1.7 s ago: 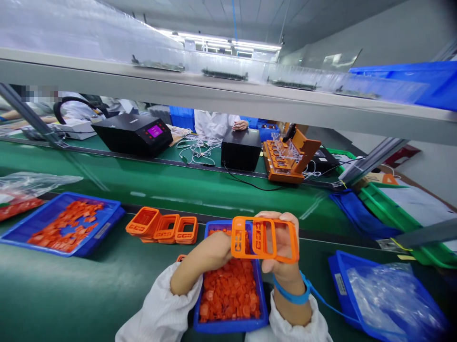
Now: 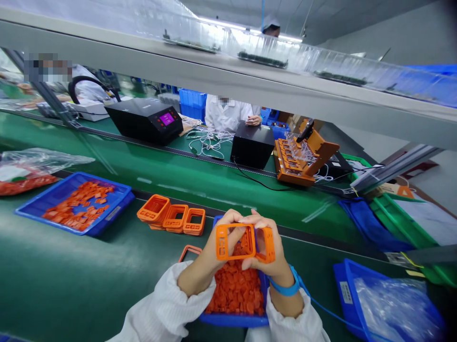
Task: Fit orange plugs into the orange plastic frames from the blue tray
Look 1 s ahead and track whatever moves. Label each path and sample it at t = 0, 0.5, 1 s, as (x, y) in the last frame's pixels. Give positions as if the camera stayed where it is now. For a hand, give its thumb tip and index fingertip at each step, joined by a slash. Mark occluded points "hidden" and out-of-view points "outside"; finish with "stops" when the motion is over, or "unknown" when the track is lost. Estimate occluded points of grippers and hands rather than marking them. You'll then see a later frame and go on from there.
stack of orange plastic frames: (245, 242) (258, 247) (270, 249)
left hand: (249, 223)/(243, 228) (251, 236)/(252, 226) (261, 267)/(250, 228)
right hand: (241, 275)/(253, 228) (256, 288)/(270, 232) (284, 290)/(281, 229)

